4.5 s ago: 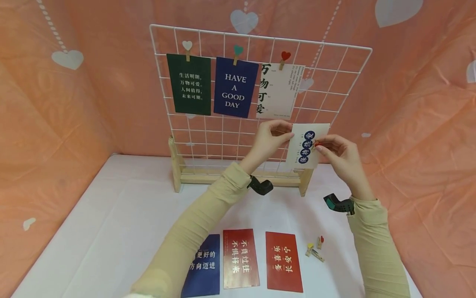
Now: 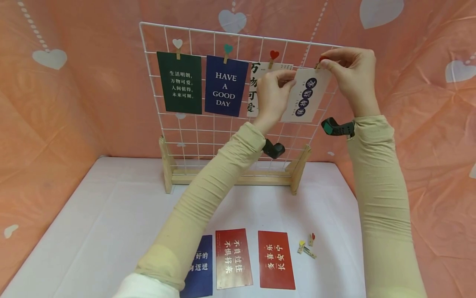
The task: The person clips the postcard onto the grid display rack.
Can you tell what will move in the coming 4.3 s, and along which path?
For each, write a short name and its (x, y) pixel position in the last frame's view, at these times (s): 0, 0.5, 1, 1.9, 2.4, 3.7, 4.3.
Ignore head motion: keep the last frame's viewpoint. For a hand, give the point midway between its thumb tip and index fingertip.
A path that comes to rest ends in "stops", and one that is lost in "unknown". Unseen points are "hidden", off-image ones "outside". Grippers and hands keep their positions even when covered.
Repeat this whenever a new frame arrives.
left hand: (294, 75) (293, 74) (291, 76) (288, 84) (280, 93) (260, 114) (233, 129)
right hand: (318, 57) (313, 60) (313, 59) (316, 57) (319, 56) (327, 70) (318, 106)

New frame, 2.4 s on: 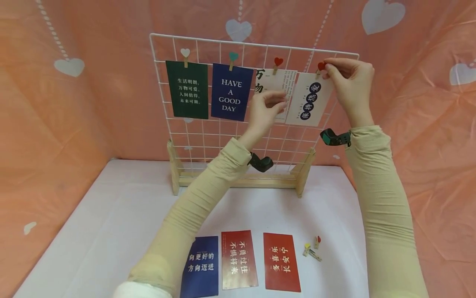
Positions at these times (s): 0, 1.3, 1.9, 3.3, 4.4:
left hand: (284, 98) (264, 118) (238, 133) (199, 168) (177, 212)
right hand: (322, 62) (331, 76) (322, 111) (308, 167) (304, 203)

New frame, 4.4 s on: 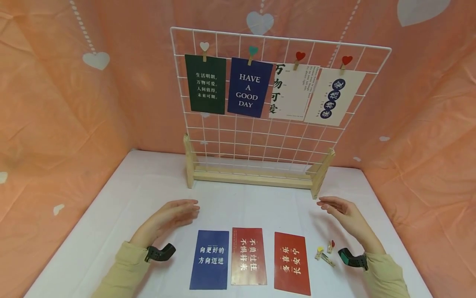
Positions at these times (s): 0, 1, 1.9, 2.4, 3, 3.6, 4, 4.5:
blue postcard with Chinese text: (210, 259) (210, 259) (210, 259) (210, 259) (211, 258) (211, 255) (210, 250) (205, 248)
left hand: (191, 206) (191, 215) (194, 226) (195, 231) (197, 232) (197, 230) (194, 225) (193, 222)
right hand: (319, 203) (328, 222) (325, 227) (325, 228) (325, 228) (326, 228) (330, 230) (331, 237)

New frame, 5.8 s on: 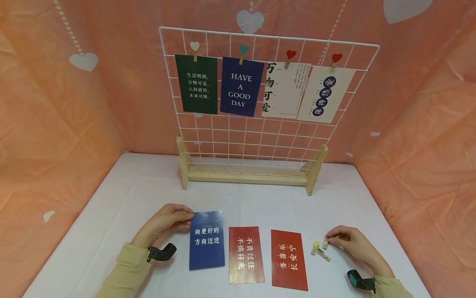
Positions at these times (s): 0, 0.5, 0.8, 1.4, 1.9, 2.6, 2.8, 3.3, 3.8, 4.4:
blue postcard with Chinese text: (207, 239) (205, 241) (205, 240) (204, 240) (203, 238) (202, 221) (201, 215) (203, 204) (206, 197) (207, 186)
wooden clip with red heart: (326, 243) (326, 240) (326, 235) (323, 225) (319, 216) (306, 207) (302, 205) (293, 199) (280, 192) (267, 182)
left hand: (190, 216) (189, 217) (189, 217) (188, 218) (187, 215) (182, 200) (182, 194) (182, 185) (184, 177) (186, 168)
right hand: (325, 238) (326, 238) (327, 234) (324, 224) (319, 214) (305, 206) (301, 203) (292, 198) (280, 192) (266, 181)

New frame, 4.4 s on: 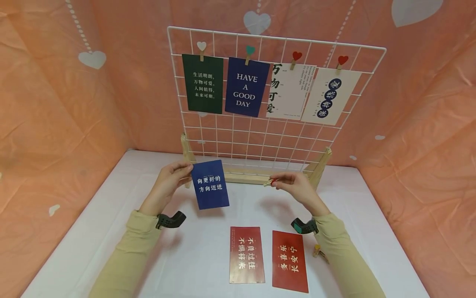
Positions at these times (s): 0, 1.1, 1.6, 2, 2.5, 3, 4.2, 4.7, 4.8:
blue postcard with Chinese text: (210, 185) (213, 167) (212, 159) (212, 155) (211, 151) (208, 147) stops
wooden clip with red heart: (270, 182) (243, 164) (236, 150) (230, 146) (224, 140) (220, 133) (212, 129) stops
left hand: (189, 166) (193, 149) (192, 141) (193, 137) (193, 133) (191, 129) stops
right hand: (269, 182) (242, 163) (234, 148) (229, 143) (222, 136) (219, 130) (211, 125) stops

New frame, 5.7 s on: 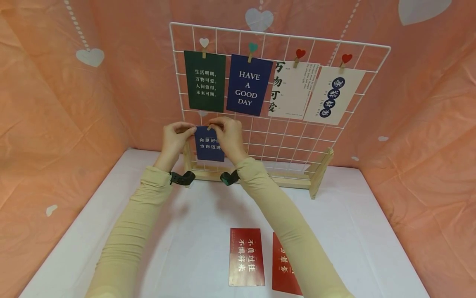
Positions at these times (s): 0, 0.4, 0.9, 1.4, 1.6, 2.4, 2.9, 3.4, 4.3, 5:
left hand: (192, 126) (192, 127) (191, 127) (190, 127) (189, 127) (189, 128) (188, 127) (190, 127) (204, 134) (213, 152)
right hand: (207, 122) (206, 122) (205, 121) (205, 121) (205, 121) (207, 121) (210, 122) (214, 123) (232, 129) (249, 149)

